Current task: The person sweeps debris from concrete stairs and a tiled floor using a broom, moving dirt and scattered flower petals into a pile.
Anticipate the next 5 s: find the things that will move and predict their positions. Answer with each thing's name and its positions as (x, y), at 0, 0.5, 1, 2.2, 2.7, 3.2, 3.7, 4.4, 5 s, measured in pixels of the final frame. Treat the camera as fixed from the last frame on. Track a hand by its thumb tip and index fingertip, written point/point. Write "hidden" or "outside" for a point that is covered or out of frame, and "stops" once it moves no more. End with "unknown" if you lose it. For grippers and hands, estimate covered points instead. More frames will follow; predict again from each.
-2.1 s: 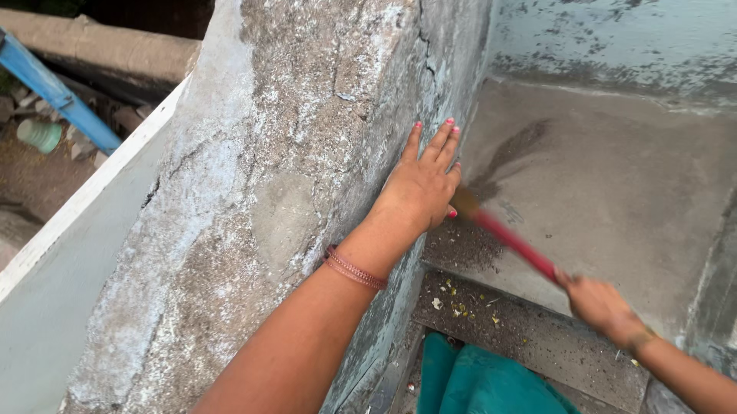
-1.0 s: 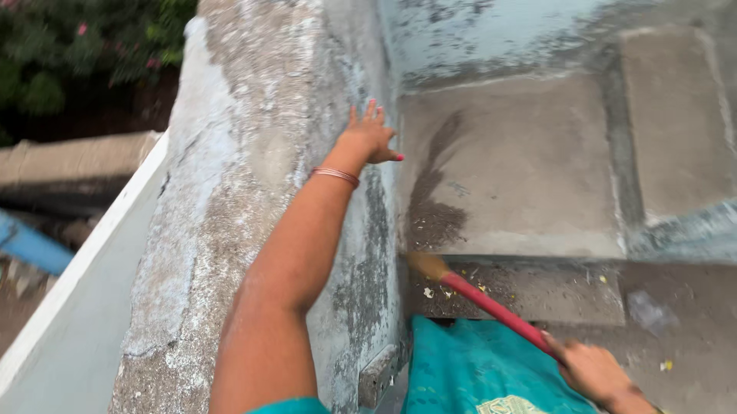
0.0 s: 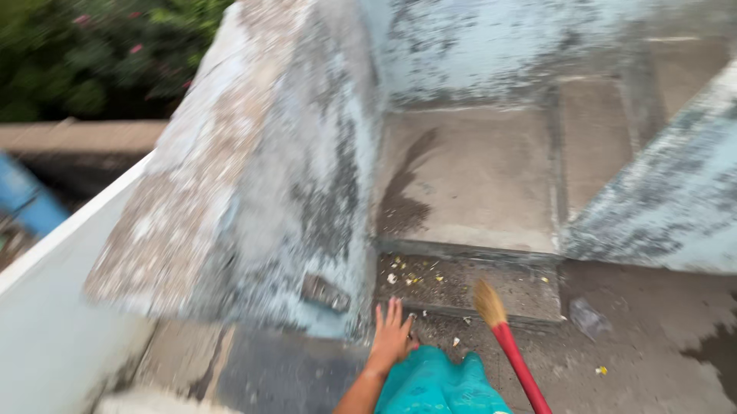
grass broom with red handle: (510, 348) (475, 294) (403, 303) (375, 244) (374, 227) (379, 220) (423, 264) (417, 271) (401, 275)
left hand: (419, 346)/(412, 311) (377, 340)/(365, 307) (341, 288)/(334, 264) (345, 268)/(337, 257) stops
right hand: (541, 383)/(548, 377) (493, 365)/(498, 362) (420, 364)/(433, 351) (390, 285)/(398, 277) (386, 267)/(395, 256) (383, 264)/(394, 258) (412, 306)/(417, 311) (406, 314)/(409, 316) (395, 331)/(412, 321)

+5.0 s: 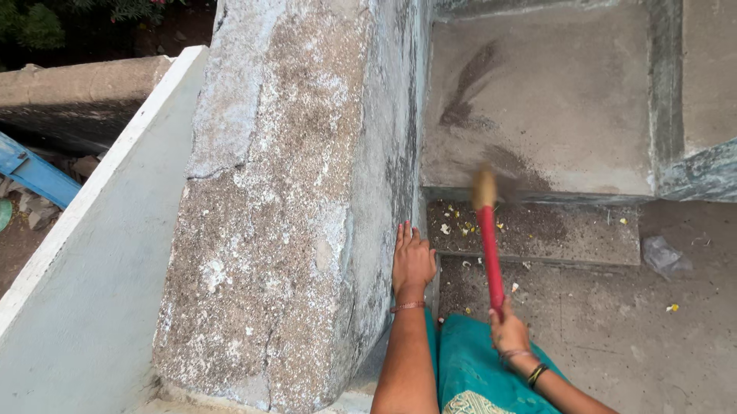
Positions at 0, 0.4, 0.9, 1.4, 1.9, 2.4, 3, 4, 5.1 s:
grass broom with red handle: (489, 245) (478, 234) (472, 207) (445, 177) (464, 139) (442, 126) (464, 158) (451, 188) (455, 228)
right hand: (492, 312)/(507, 297) (478, 293)/(493, 273) (468, 255)/(481, 246) (463, 224)/(469, 216) (468, 191)/(477, 179) (455, 167)/(461, 161) (473, 199)/(472, 195) (464, 237)/(464, 237) (475, 277)/(482, 273)

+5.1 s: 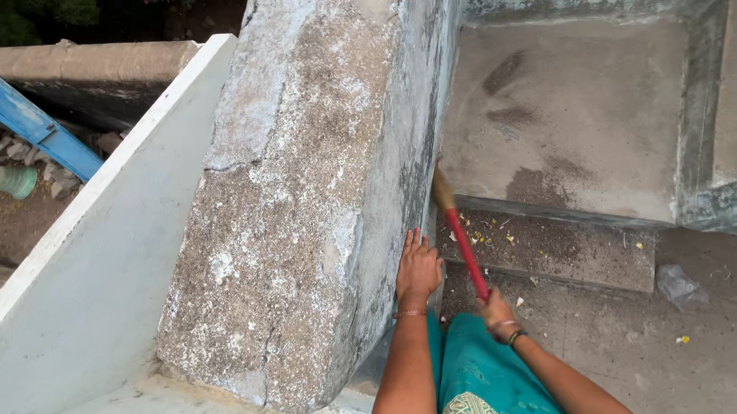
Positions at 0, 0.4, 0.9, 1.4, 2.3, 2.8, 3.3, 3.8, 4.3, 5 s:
grass broom with red handle: (462, 239) (463, 251) (511, 247) (543, 278) (503, 231) (547, 272) (628, 316) (554, 281) (682, 254) (651, 278)
left hand: (441, 260)/(432, 252) (443, 260)/(431, 249) (442, 262)/(433, 252) (442, 263)/(433, 252) (443, 260)/(436, 249) (443, 260)/(436, 251) (442, 262)/(434, 252) (442, 259)/(436, 250) (438, 269)/(427, 257) (538, 243)/(526, 219)
right hand: (478, 290)/(485, 287) (476, 306)/(488, 291) (509, 304)/(520, 289) (529, 309)/(531, 307) (513, 288)/(524, 272) (551, 346)/(561, 331) (612, 348)/(611, 358) (599, 372)/(606, 366) (671, 313)/(682, 309) (666, 343)/(675, 323)

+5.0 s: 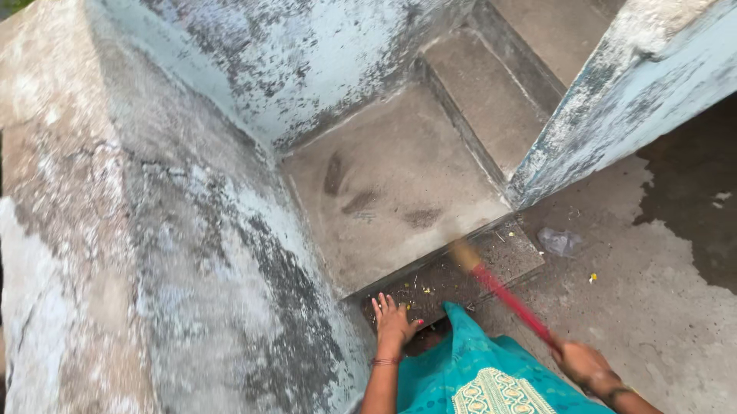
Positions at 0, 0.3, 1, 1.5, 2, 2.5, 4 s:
grass broom with red handle: (507, 297) (525, 262) (481, 238) (492, 203) (480, 233) (467, 135) (489, 160)
left hand: (422, 322)/(403, 303) (422, 323)/(403, 305) (440, 308)/(416, 295) (465, 309)/(437, 303) (470, 292)/(433, 290) (479, 292)/(443, 291) (463, 284)/(432, 281)
right hand: (548, 346)/(544, 322) (550, 324)/(556, 307) (536, 279)/(531, 257) (538, 240)/(533, 219) (544, 251)/(524, 234) (491, 152)/(495, 150) (527, 189)/(526, 175)

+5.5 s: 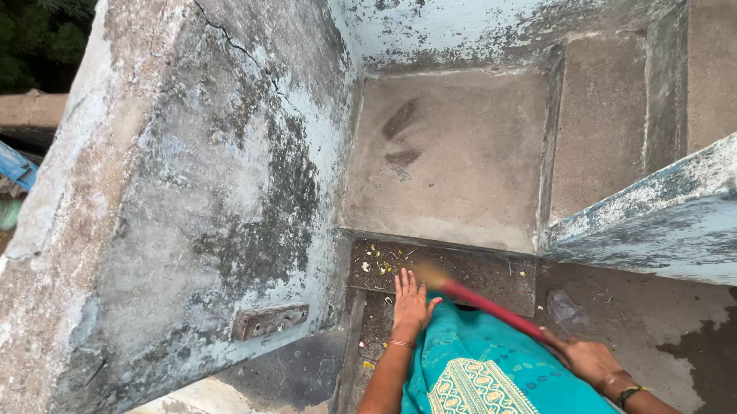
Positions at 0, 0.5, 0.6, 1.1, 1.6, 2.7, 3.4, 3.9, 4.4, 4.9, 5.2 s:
grass broom with red handle: (489, 307) (536, 148) (514, 151) (449, 170) (416, 171) (527, 113) (426, 103) (392, 92) (401, 72) (390, 166) (445, 104)
left hand: (441, 298)/(423, 279) (413, 284)/(395, 269) (405, 284)/(388, 270) (393, 259)/(381, 248) (374, 247)/(363, 237) (388, 257)/(377, 249) (371, 254)/(360, 247) (370, 257)/(360, 252) (353, 270)/(345, 270) (352, 263)/(343, 263) (360, 257)/(350, 254)
right hand: (548, 350)/(537, 321) (542, 185)/(555, 177) (522, 184)/(531, 184) (514, 223)/(504, 199) (455, 213)/(456, 201) (517, 159)/(534, 154) (441, 146)/(445, 134) (419, 109)/(425, 108) (443, 91)/(449, 86) (446, 179)/(434, 168) (474, 139)/(479, 129)

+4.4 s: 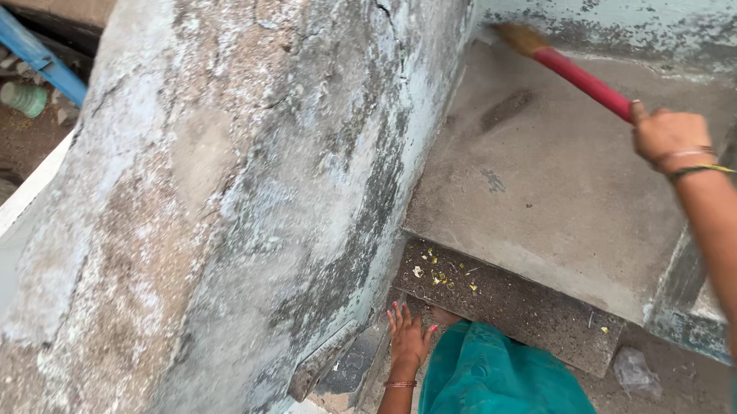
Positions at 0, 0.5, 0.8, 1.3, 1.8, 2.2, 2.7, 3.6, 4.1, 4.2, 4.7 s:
grass broom with red handle: (572, 72) (515, 206) (623, 137) (553, 186) (549, 183) (689, 163) (515, 184) (532, 111) (536, 107) (544, 86) (496, 191)
left hand: (435, 325)/(420, 314) (438, 319)/(421, 308) (451, 316)/(434, 302) unknown
right hand: (637, 122)/(644, 113) (604, 254)/(584, 229) (656, 203)/(664, 186) (636, 257)/(630, 231) (591, 237)/(593, 254) (687, 242)/(705, 238) (572, 244)/(561, 221) (585, 165)/(587, 144) (595, 148)/(594, 126) (592, 138)/(597, 118) (553, 227)/(555, 228)

